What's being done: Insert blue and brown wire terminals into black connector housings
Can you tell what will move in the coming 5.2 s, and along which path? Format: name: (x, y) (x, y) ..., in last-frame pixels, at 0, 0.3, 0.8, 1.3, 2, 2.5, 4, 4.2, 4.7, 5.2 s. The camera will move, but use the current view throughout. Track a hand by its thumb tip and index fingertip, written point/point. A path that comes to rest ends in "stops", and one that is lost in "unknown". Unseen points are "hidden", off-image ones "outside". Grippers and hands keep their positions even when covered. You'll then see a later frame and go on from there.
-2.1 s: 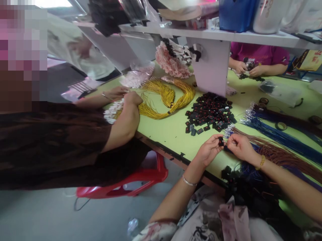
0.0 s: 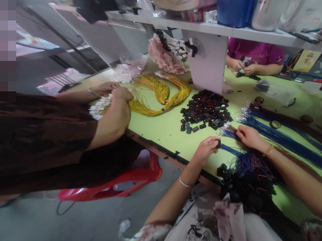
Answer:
black connector housing: (218, 143) (218, 144) (219, 146) (220, 146) (219, 146) (220, 145) (224, 142) (226, 143) stops
bundle of brown wires: (272, 147) (258, 148) (260, 152) (262, 153) (271, 143) stops
left hand: (220, 142)/(220, 139) (220, 142)/(220, 140) (220, 143)/(221, 141) (220, 144)/(221, 142) (220, 144)/(221, 141) (221, 143)/(221, 140) (225, 140)/(225, 136) (227, 142)/(226, 139) stops
right hand: (238, 133)/(239, 135) (242, 133)/(243, 133) (245, 138)/(246, 136) (247, 136)/(243, 136) (237, 136)/(238, 138) (238, 134)/(240, 137) (231, 144)/(233, 146) (230, 144)/(233, 147) (231, 143)/(232, 146) (236, 130)/(237, 131)

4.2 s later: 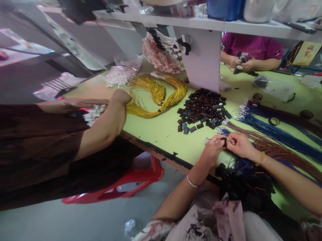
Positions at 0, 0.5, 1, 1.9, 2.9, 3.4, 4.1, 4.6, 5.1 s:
black connector housing: hidden hidden hidden hidden hidden hidden hidden (206, 136) (213, 140)
bundle of brown wires: (267, 143) (268, 145) (269, 141) (268, 143) (269, 142) (259, 142) stops
bundle of blue wires: (243, 163) (243, 163) (243, 163) (243, 163) (243, 163) (243, 163) (243, 163) (236, 163) (238, 164)
left hand: (225, 141)/(224, 138) (226, 142)/(225, 140) (226, 142)/(225, 139) (225, 139)/(224, 135) (228, 140)/(227, 138) (276, 209)/(282, 182) (194, 131)/(198, 130) (208, 138)/(207, 133) (212, 139)/(214, 135)
right hand: (228, 144)/(231, 146) (230, 142)/(230, 146) (234, 129)/(235, 130) (232, 140)/(233, 143) (232, 137)/(234, 141) (229, 137)/(230, 140) (224, 143)/(224, 145) (217, 141)/(218, 144) (220, 143)/(223, 146)

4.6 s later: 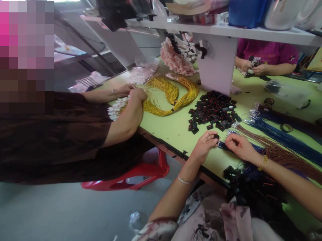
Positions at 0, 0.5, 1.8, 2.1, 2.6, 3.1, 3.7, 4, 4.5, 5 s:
black connector housing: (216, 137) (222, 142) (224, 144) (224, 145) (228, 143) (230, 143) (232, 145) stops
bundle of brown wires: (272, 147) (272, 147) (280, 147) (279, 147) (279, 149) (279, 148) (279, 148) stops
left hand: (218, 139)/(217, 134) (222, 141)/(224, 137) (226, 142)/(224, 141) (226, 142)/(225, 141) (230, 141)/(228, 139) (231, 142)/(230, 139) (235, 145)/(230, 142) stops
right hand: (227, 143)/(228, 146) (230, 145)/(232, 148) (245, 136)/(245, 139) (245, 137)/(244, 138) (237, 141)/(237, 143) (238, 146)/(239, 149) (237, 147)/(239, 149) (238, 149)/(239, 152) (245, 134)/(245, 134) (239, 133)/(239, 135)

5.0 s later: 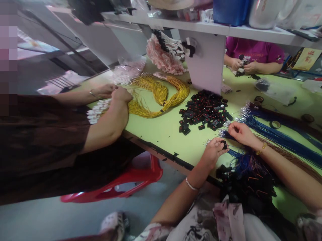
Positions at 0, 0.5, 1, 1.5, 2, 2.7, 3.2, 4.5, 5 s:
left hand: (226, 143)/(224, 142) (225, 144)/(224, 141) (227, 144)/(224, 142) (227, 143)/(224, 141) (227, 143)/(224, 141) (282, 199)/(283, 183) (217, 135)/(220, 133) (214, 141)/(213, 135) (217, 137)/(218, 131)
right hand: (230, 132)/(230, 134) (232, 144)/(234, 146) (230, 145)/(232, 147) (230, 144)/(231, 146) (230, 145)/(230, 147) (229, 140)/(231, 143) (225, 146)/(224, 147) (223, 142)/(223, 144) (223, 143)/(225, 147)

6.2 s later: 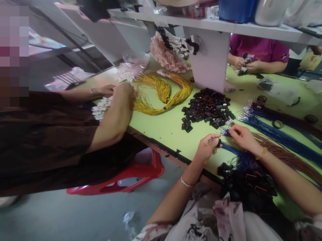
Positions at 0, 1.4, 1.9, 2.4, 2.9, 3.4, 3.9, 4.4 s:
black connector housing: (218, 143) (223, 140) (225, 142) (224, 143) (225, 141) (227, 139) (227, 140) (229, 141)
left hand: (221, 139)/(220, 138) (224, 139)/(225, 135) (227, 140)/(225, 138) (227, 141)/(224, 139) (228, 140)/(226, 138) (229, 138)/(228, 135) (228, 138)/(228, 135) (232, 140)/(230, 137)
right hand: (230, 134)/(230, 137) (229, 143)/(232, 145) (229, 143)/(232, 146) (229, 144)/(231, 148) (237, 131)/(237, 132) (235, 135)/(235, 137) (234, 141)/(236, 143) (234, 141)/(235, 144)

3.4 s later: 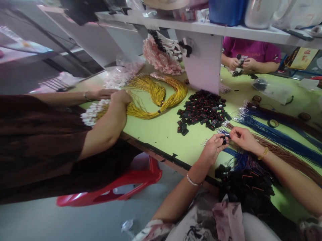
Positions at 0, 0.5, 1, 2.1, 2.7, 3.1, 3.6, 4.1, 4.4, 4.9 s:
black connector housing: hidden hidden hidden hidden (196, 138) (196, 139) (217, 142) (217, 146) (216, 146) (214, 143)
bundle of brown wires: (268, 145) (267, 145) (266, 145) (260, 144) (260, 144) (260, 144) (260, 144) (260, 144) (260, 144) (266, 144)
left hand: (225, 139)/(224, 136) (225, 140)/(224, 136) (228, 141)/(227, 138) (202, 139)/(205, 135) (196, 139)/(196, 137) (200, 140)/(200, 137) (216, 140)/(219, 137) (218, 142)/(217, 141) stops
right hand: (231, 136)/(232, 138) (230, 142)/(233, 144) (231, 142)/(232, 145) (223, 142)/(224, 144) (219, 139)/(220, 141) (221, 142)/(221, 144) (222, 145)/(223, 147) (221, 146)/(222, 149) (221, 147)/(222, 150) (235, 136)/(235, 138)

